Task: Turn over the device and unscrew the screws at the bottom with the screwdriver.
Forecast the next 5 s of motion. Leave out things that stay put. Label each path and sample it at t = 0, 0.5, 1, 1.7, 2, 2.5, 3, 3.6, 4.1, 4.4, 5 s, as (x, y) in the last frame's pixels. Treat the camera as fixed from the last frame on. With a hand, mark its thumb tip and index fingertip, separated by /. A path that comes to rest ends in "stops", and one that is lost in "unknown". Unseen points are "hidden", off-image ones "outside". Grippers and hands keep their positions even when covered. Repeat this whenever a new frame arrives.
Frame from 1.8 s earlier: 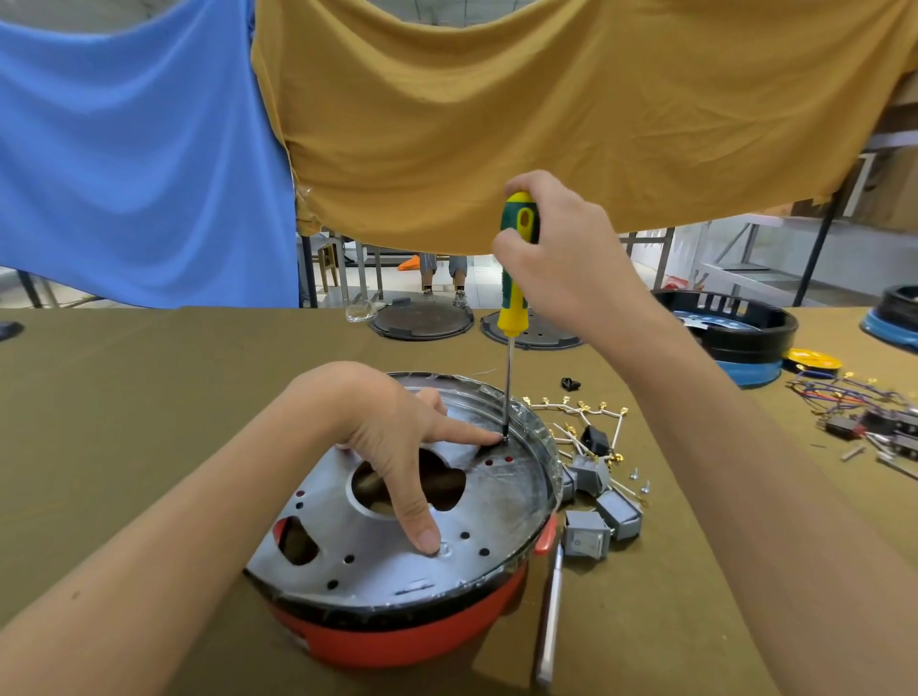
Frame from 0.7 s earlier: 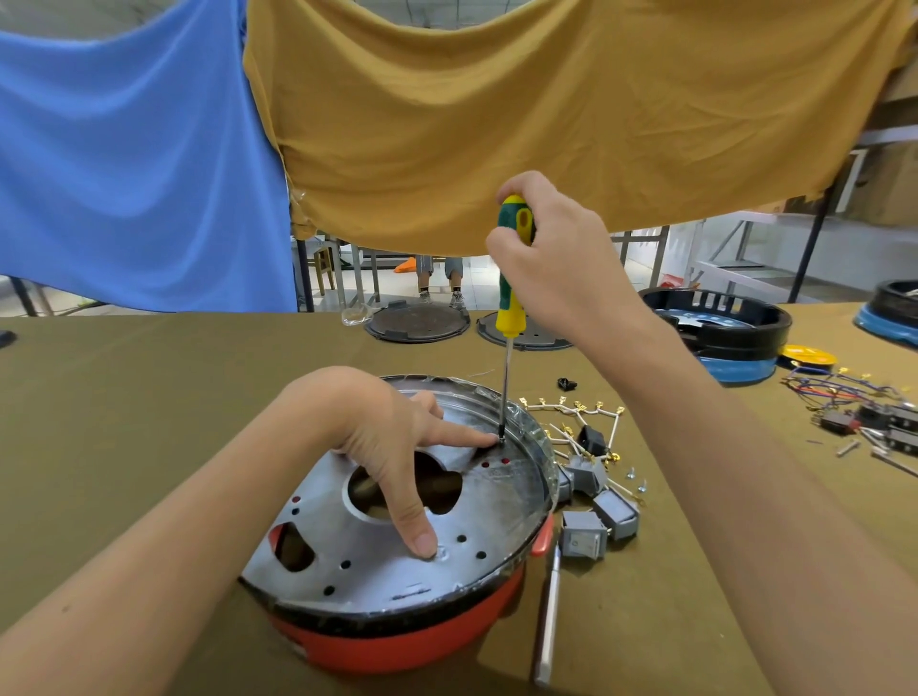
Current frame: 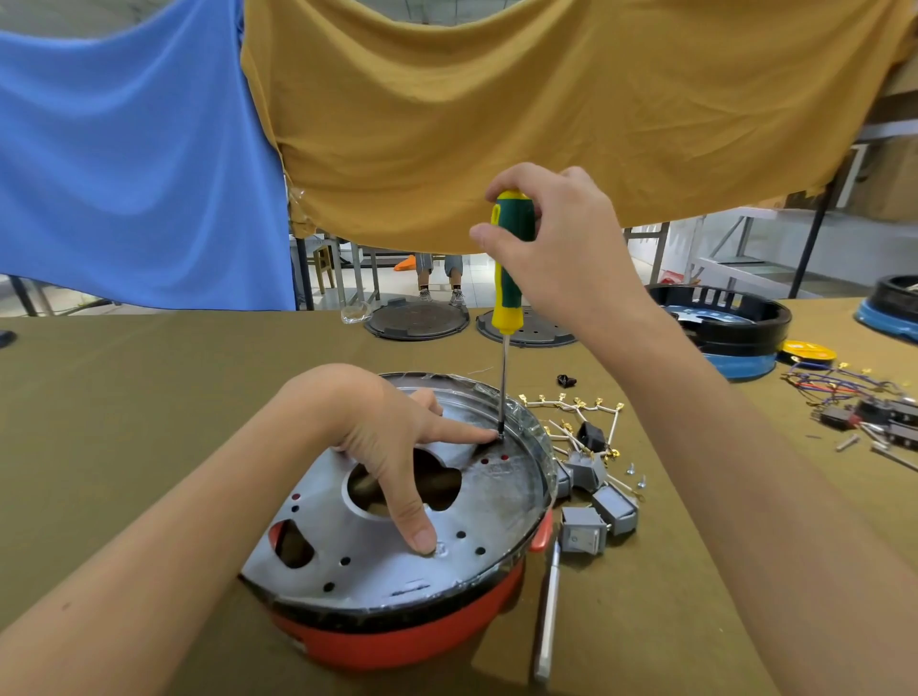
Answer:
left hand: (427, 565)/(505, 436) (427, 559)/(503, 436) (427, 559)/(506, 436) (428, 557)/(505, 430) (427, 556)/(505, 434) (428, 561)/(507, 435) (426, 564)/(506, 436) (428, 562)/(509, 433) (427, 557)/(501, 434) (427, 556)/(499, 434) (434, 541)/(494, 433)
right hand: (475, 215)/(482, 184) (476, 219)/(484, 185) (470, 229)/(487, 189) (492, 225)/(486, 178) (458, 231)/(475, 185) (466, 228)/(479, 185) (486, 218)/(482, 182) (511, 212)/(505, 185) (473, 215)/(481, 193) (506, 215)/(502, 193) (484, 213)/(482, 182)

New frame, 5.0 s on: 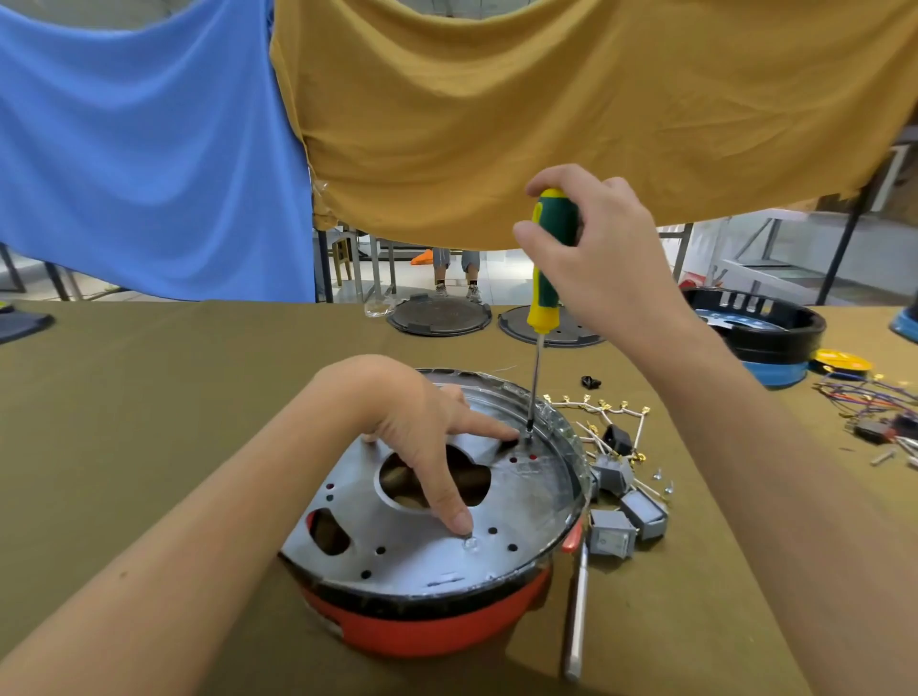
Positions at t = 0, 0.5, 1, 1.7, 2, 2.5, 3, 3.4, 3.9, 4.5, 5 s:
green and yellow screwdriver: (545, 291) (553, 289) (539, 293) (535, 287) (543, 254) (573, 300) (585, 376) (642, 390) (693, 378) (697, 405) (626, 440)
round red device with metal plate: (435, 509) (435, 509) (435, 509) (435, 509) (435, 509) (435, 509) (435, 509) (435, 509) (435, 509) (417, 495) (405, 461)
small dark screw: (529, 433) (527, 432) (531, 434) (495, 415) (480, 408) (457, 395) (474, 401) (558, 416) (619, 395) hidden hidden
left hand: (466, 537)/(524, 432) (476, 460)/(518, 400) (523, 439)/(523, 425) (534, 427)/(511, 425) (516, 397)/(508, 402) (455, 394)/(458, 409) (468, 406)/(480, 406) (546, 401)/(552, 436) (524, 423)/(526, 423) (324, 432)/(338, 431) (288, 422)/(283, 417)
right hand: (526, 214)/(524, 183) (551, 212)/(541, 178) (514, 215)/(513, 189) (533, 216)/(516, 175) (543, 174)/(551, 127) (610, 228)/(625, 229) (626, 397)/(599, 375) (567, 434)/(595, 421) (625, 398)/(650, 396) (660, 444)/(687, 434) (561, 437)/(556, 445)

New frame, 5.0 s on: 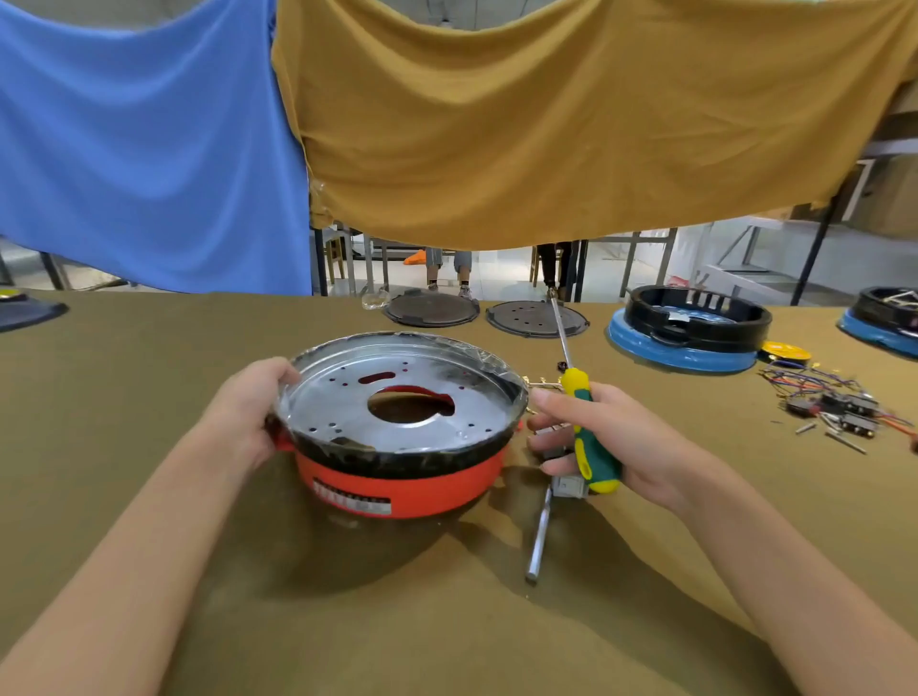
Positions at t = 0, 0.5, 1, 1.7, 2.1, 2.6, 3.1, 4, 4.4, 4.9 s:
green and yellow screwdriver: (581, 400) (586, 396) (587, 393) (594, 381) (580, 348) (570, 303) (542, 285) (542, 298) (522, 299) (536, 299)
round red device with metal plate: (402, 422) (419, 452) (417, 461) stops
left hand: (302, 389)/(299, 384) (324, 379)/(324, 419) (319, 404)/(322, 426) (311, 401)/(320, 404) (320, 399)/(339, 391) (327, 395)/(351, 356) (326, 403)/(361, 360) (320, 409)/(358, 362) stops
right hand: (528, 396)/(527, 408) (531, 404)/(554, 410) (533, 397)/(548, 406) (571, 383)/(562, 378) (584, 359)/(589, 342) (572, 226)/(587, 211) (535, 217)/(544, 196) (537, 227)/(550, 205) (497, 244)/(503, 214) (522, 248)/(526, 194)

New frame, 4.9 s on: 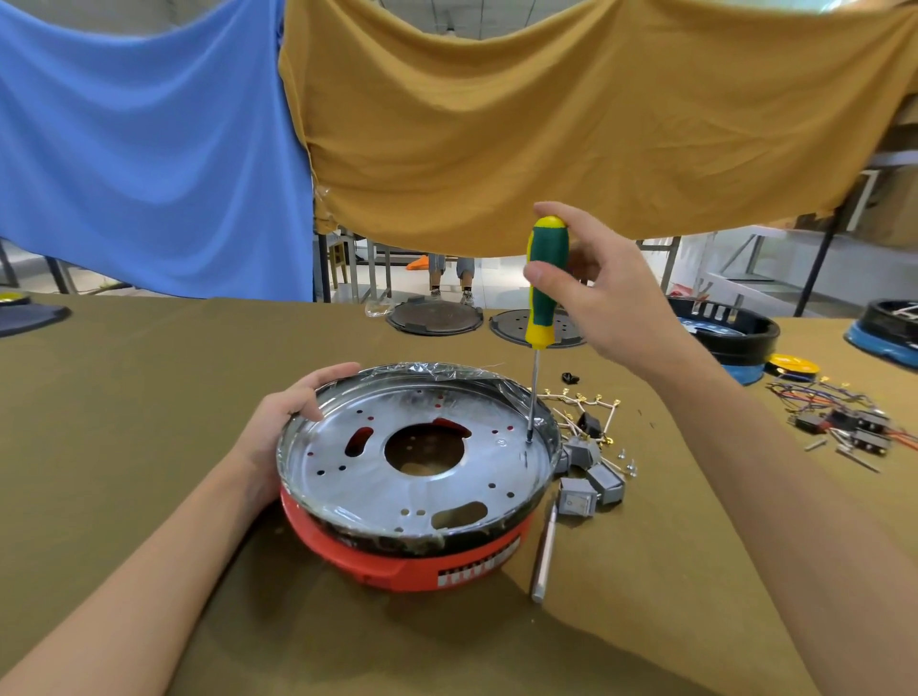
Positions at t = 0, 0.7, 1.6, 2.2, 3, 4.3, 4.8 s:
green and yellow screwdriver: (542, 313) (555, 313) (542, 313) (547, 311) (554, 310) (550, 312) (562, 312)
right hand: (529, 261)/(533, 206) (545, 264)/(566, 213) (529, 274)/(564, 204) (527, 276)/(569, 212) (537, 276)/(568, 211) (533, 267)/(569, 211) (553, 267)/(575, 206)

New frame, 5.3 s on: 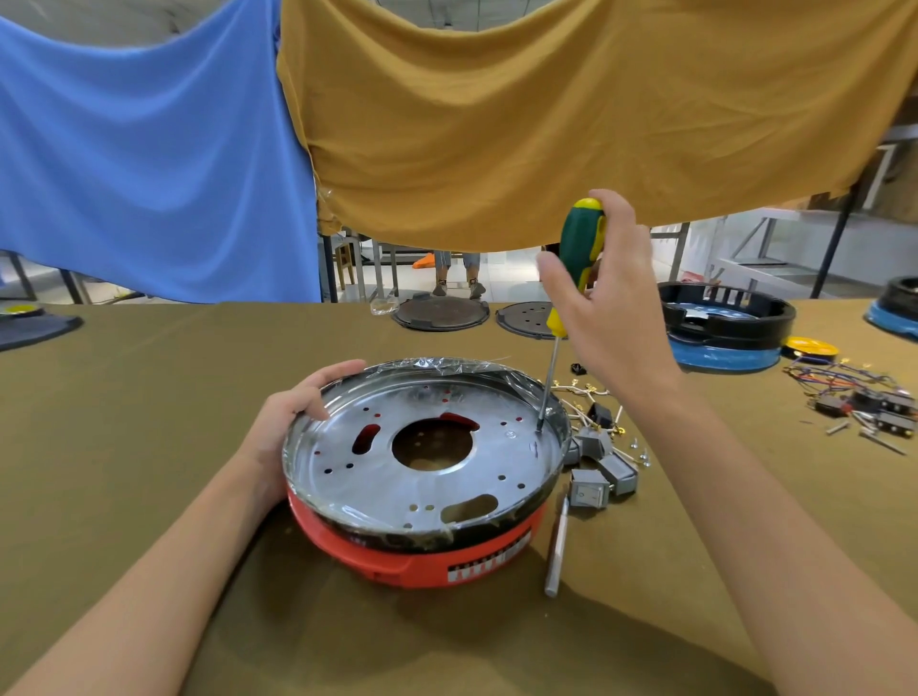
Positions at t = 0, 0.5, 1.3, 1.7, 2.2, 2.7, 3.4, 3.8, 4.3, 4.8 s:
green and yellow screwdriver: (564, 300) (564, 299) (576, 300) (576, 300) (577, 302) (575, 300) (598, 305) (604, 305) (610, 307) (613, 311)
left hand: (327, 422)/(366, 371) (327, 421)/(365, 371) (326, 420)/(363, 368) (325, 419)/(362, 368) (323, 421)/(361, 368) (323, 420)/(357, 368) (329, 408)/(356, 370) (398, 357)/(411, 336) (535, 426)/(543, 422) (536, 430)/(542, 424)
right hand: (547, 250)/(584, 198) (555, 256)/(586, 180) (547, 252)/(603, 194) (567, 243)/(604, 194) (567, 242)/(598, 190) (563, 243)/(595, 188) (615, 251)/(656, 195) (616, 247)/(664, 198) (635, 244)/(656, 205) (647, 251)/(664, 212)

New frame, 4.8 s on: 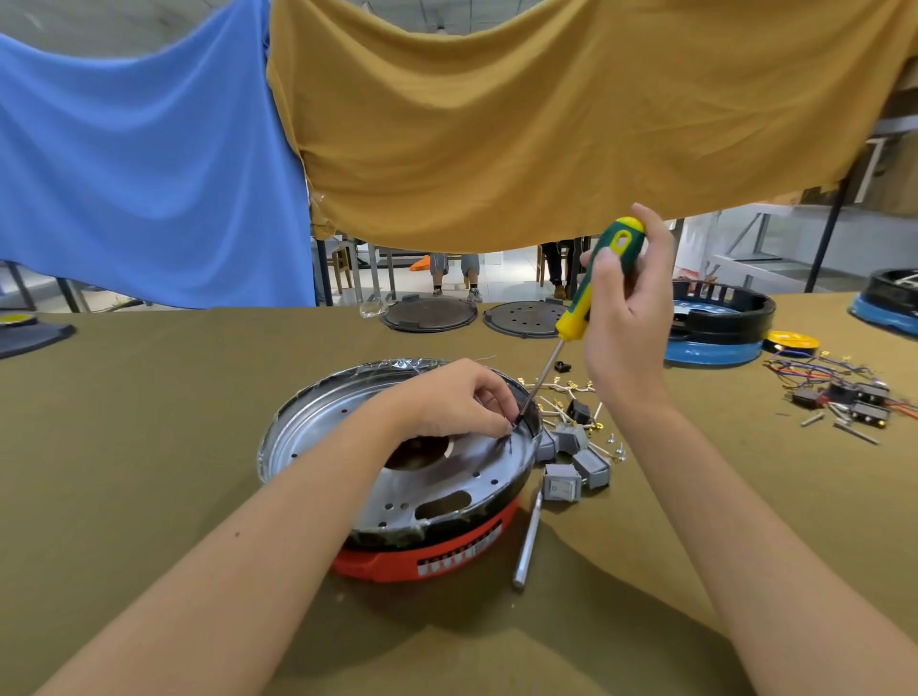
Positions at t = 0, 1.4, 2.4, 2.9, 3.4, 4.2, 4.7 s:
green and yellow screwdriver: (581, 309) (589, 314) (585, 309) (583, 305) (551, 297) (537, 290) (574, 289)
small dark screw: (514, 426) (516, 426) (517, 423) (519, 421) (517, 424) (520, 414) (509, 399)
left hand: (511, 427)/(517, 421) (515, 428)/(519, 425) (509, 420)/(517, 423) (522, 423)/(517, 430) (517, 428)/(520, 426) (526, 417)/(514, 422) (512, 403)/(509, 410)
right hand: (610, 249)/(627, 212) (629, 258)/(639, 214) (618, 247)/(632, 212) (625, 250)/(636, 213) (579, 245)/(585, 190) (554, 252)/(574, 182) (601, 251)/(642, 198)

